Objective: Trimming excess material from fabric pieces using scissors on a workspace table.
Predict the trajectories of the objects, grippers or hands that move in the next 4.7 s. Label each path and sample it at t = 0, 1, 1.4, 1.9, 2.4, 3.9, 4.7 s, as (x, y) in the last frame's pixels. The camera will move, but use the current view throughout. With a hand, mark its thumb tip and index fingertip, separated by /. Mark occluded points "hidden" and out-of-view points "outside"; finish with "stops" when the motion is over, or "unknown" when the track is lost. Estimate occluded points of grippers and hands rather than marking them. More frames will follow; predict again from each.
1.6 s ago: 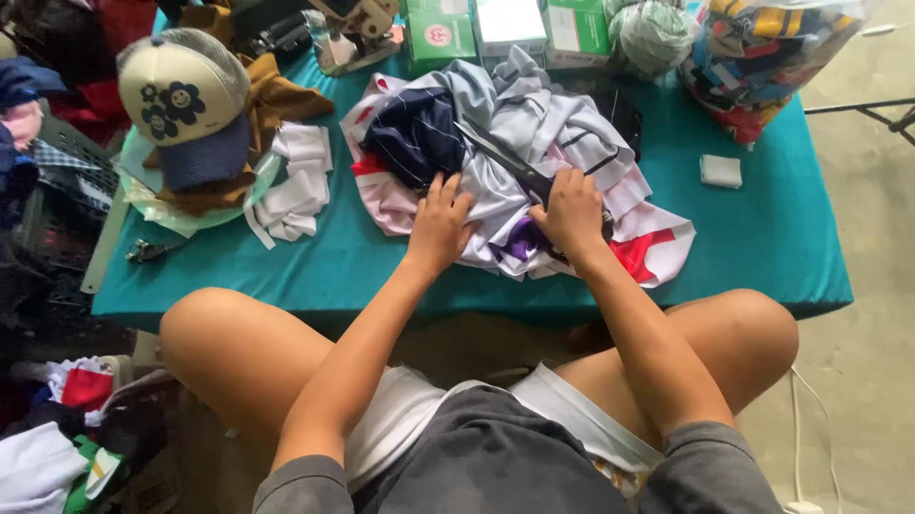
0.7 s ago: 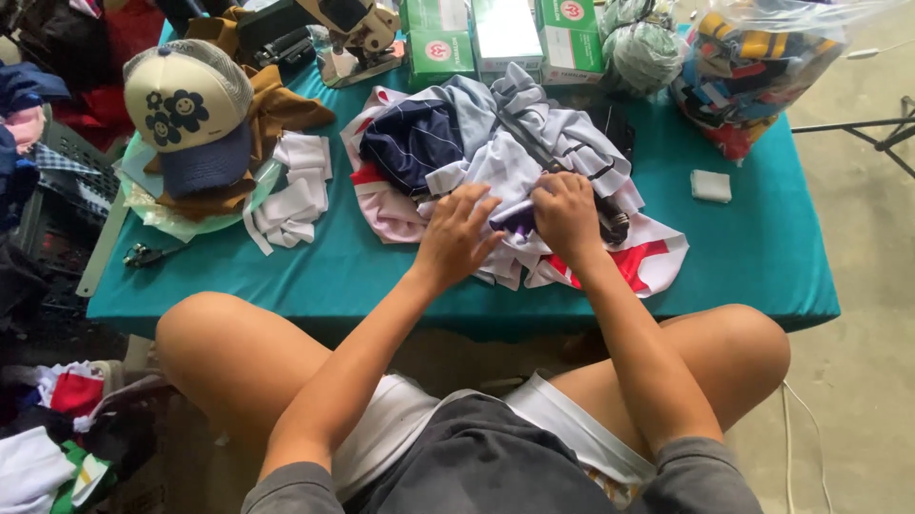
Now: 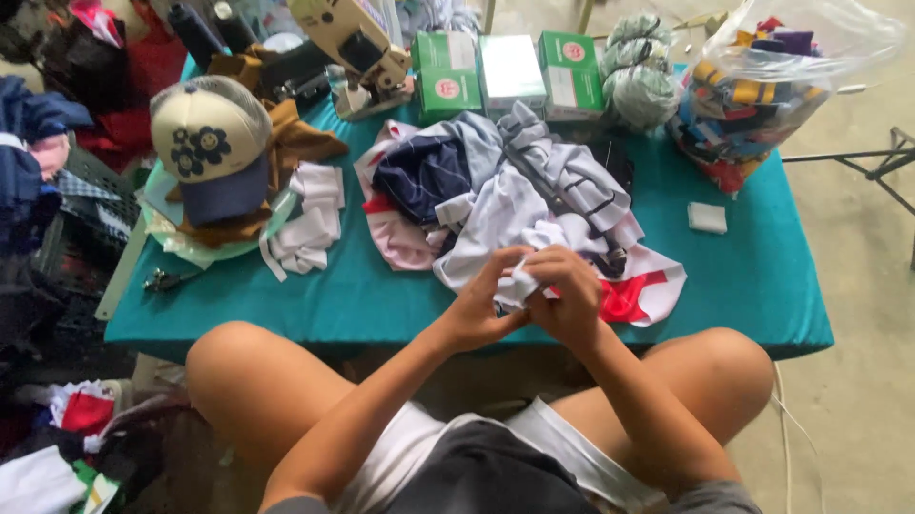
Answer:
white and purple fabric piece: (518, 283) (533, 261) (541, 205) (512, 230) (506, 223) (547, 259) (468, 180)
left hand: (535, 310)/(530, 255) (452, 260)/(450, 236) (412, 212)/(412, 212) (352, 170)/(367, 180) (342, 168)/(356, 174) (482, 303)/(465, 302) (442, 212)/(443, 205)
right hand: (519, 272)/(517, 272) (600, 226)/(613, 210) (676, 182)/(677, 176) (653, 189)/(650, 199) (663, 193)/(658, 197) (688, 188)/(680, 178) (534, 136)/(542, 116)

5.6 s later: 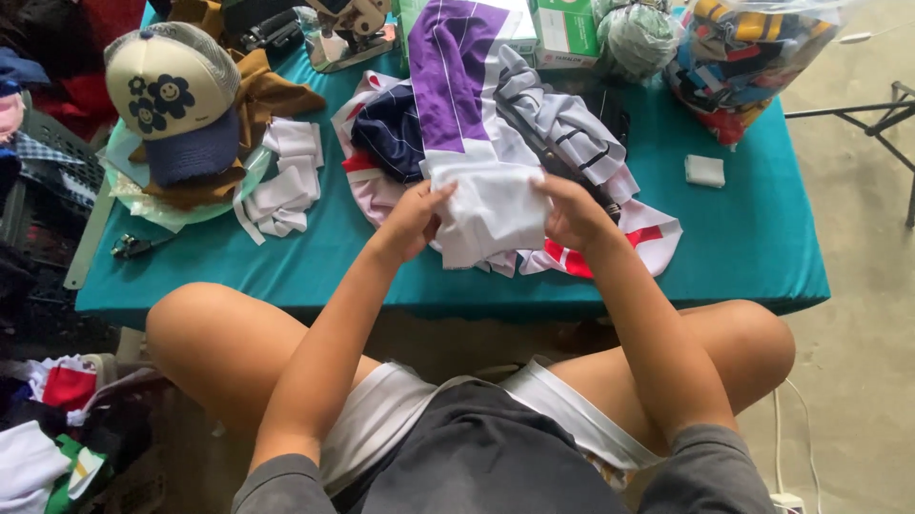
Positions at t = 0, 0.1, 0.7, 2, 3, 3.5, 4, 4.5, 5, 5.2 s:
large black scissors: (555, 161) (555, 161) (555, 161) (569, 188) (596, 183) (535, 242) (510, 262) (487, 270) (490, 271) (501, 271)
white and purple fabric piece: (472, 143) (472, 144) (473, 44) (470, 103) (467, 107) (463, 101) (462, 109) (464, 107) stops
left hand: (461, 182)/(463, 188) (467, 202)/(465, 206) (430, 29)/(435, 9) (460, 200)/(452, 194) (448, 170)/(445, 177) (449, 165)/(449, 171) (462, 175)/(459, 178) (456, 169)/(457, 183) (454, 174)/(455, 189) (451, 164)/(453, 172)
right hand: (523, 182)/(520, 183) (514, 202)/(514, 202) (526, 40)/outside (565, 215)/(586, 206) (596, 204)/(594, 216) (527, 299)/(536, 274) (527, 283)/(519, 301) (483, 313)/(484, 322) (484, 309)/(490, 331) (500, 304)/(491, 324)

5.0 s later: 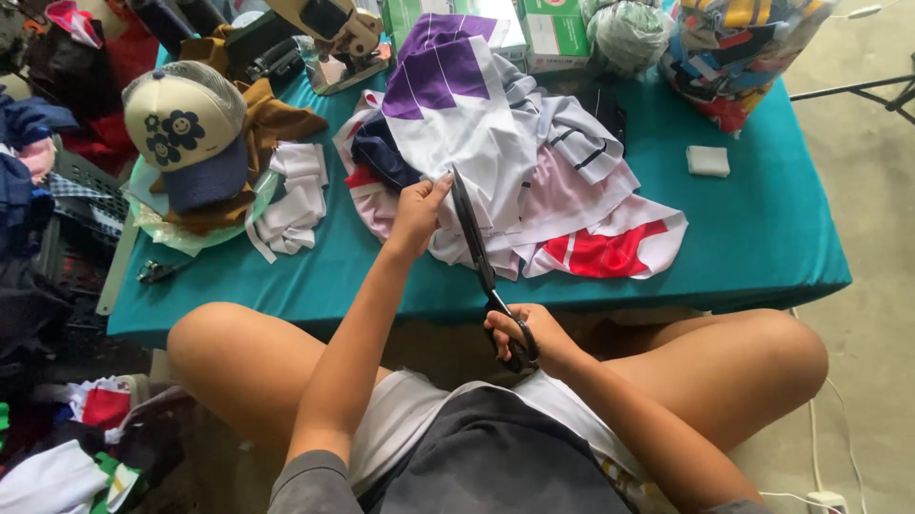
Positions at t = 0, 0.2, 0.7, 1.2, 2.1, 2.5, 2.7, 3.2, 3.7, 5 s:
large black scissors: (485, 271) (495, 271) (497, 296) (496, 264) (489, 251) (477, 257) (475, 255) (486, 249) (477, 257) (476, 266)
white and purple fabric piece: (455, 117) (457, 115) (447, 109) (445, 112) (457, 137) (450, 130) (453, 124) stops
left hand: (451, 179)/(453, 194) (447, 170)/(450, 177) (439, 149)/(426, 131) (473, 175)/(452, 152) (451, 160)/(452, 173) (442, 149)/(439, 184) (449, 152)/(455, 159) (437, 173)/(429, 150) (376, 319)/(382, 300) (447, 181)/(454, 195)
right hand: (485, 310)/(492, 331) (499, 304)/(493, 325) (511, 329)/(505, 348) (498, 307)/(494, 316) (496, 287)/(487, 301) (470, 289)/(480, 313) (457, 296)/(465, 310) (480, 278)/(473, 301) (474, 284)/(473, 304) (473, 302)/(482, 322)

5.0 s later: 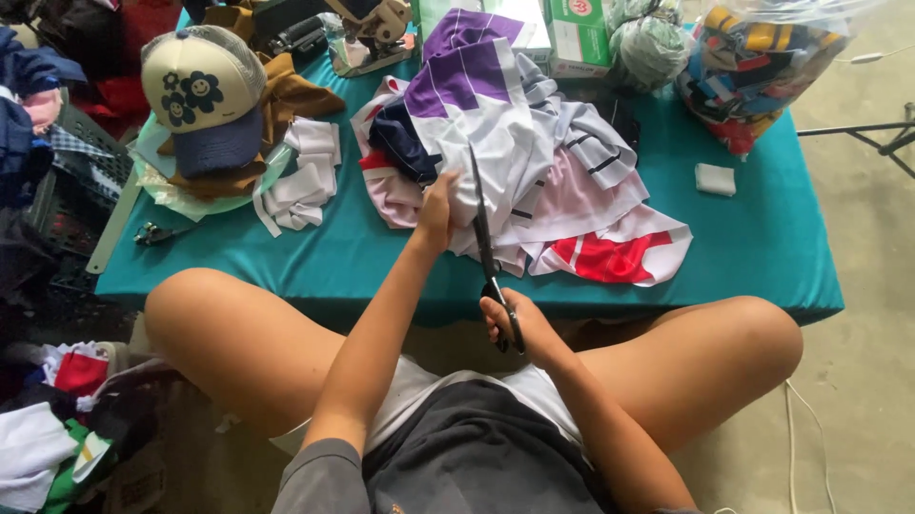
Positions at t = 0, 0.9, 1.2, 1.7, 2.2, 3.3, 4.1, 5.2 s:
left hand: (462, 175)/(467, 190) (443, 144)/(460, 160) (436, 145)/(461, 151) (434, 144)/(464, 145) (432, 149)/(461, 148) (431, 148)/(456, 148) (465, 150)/(474, 143) (464, 167)/(460, 145)

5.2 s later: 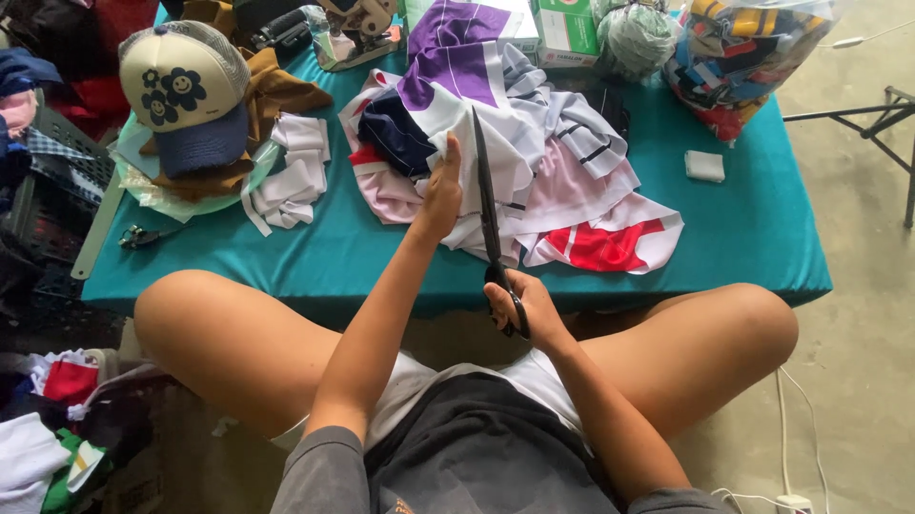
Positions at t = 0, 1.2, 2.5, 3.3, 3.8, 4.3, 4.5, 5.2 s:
large black scissors: (490, 236) (492, 229) (489, 238) (489, 235) (489, 235) (491, 235) (492, 235) (499, 267)
white and purple fabric piece: (463, 103) (463, 113) (464, 116) (463, 117) (463, 116) (463, 118) stops
left hand: (459, 156)/(454, 133) (464, 151)/(465, 183) (447, 157)/(458, 176) (440, 154)/(459, 179) (440, 154)/(461, 178) (441, 154)/(464, 176) (442, 154)/(464, 179) (414, 150)/(431, 161)
right hand: (482, 283)/(495, 306) (482, 286)/(495, 294) (481, 290)/(490, 300) (481, 287)/(490, 301) (482, 284)/(494, 299) (480, 282)/(496, 302) (480, 283)/(498, 301) (507, 318)/(520, 321)

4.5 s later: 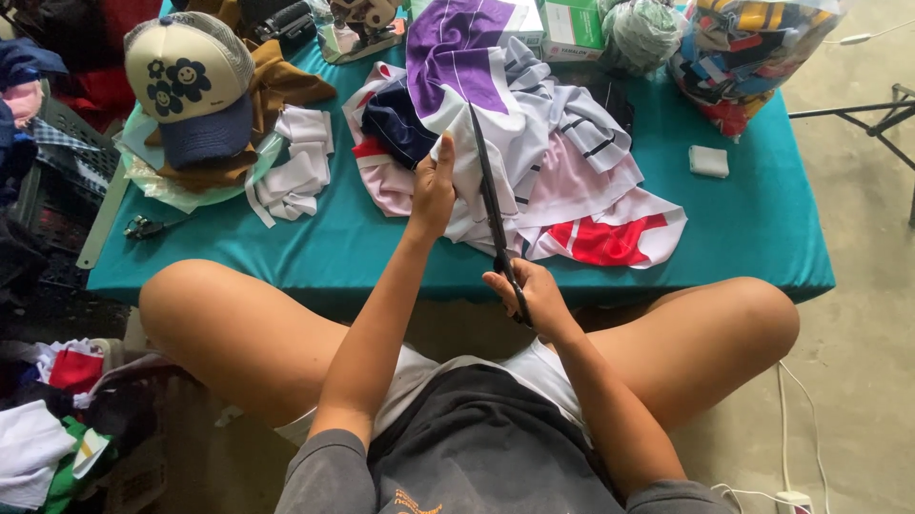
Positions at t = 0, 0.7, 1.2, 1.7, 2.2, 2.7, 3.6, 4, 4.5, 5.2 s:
large black scissors: (496, 227) (503, 259) (609, 151) (580, 141) stops
white and purple fabric piece: (467, 110) (471, 115) (472, 113) (468, 116) (476, 131) (482, 139) (486, 165) outside (462, 112) (464, 120)
left hand: (446, 145)/(468, 171) (418, 143)/(435, 154) (425, 139)/(433, 146) (467, 155)/(476, 159) (487, 188)/(485, 189) (525, 202)/(506, 201) (476, 216)/(469, 227) outside (455, 165)/(455, 163) (455, 166)/(453, 192)
right hand: (483, 276)/(501, 293) (510, 310)/(523, 313) (600, 190)/(623, 201) (532, 195)/(546, 169) (535, 191)/(541, 167) (492, 196)/(549, 134) (536, 203)/(533, 200) outside (527, 173)/(519, 152) (573, 202)/(593, 180)

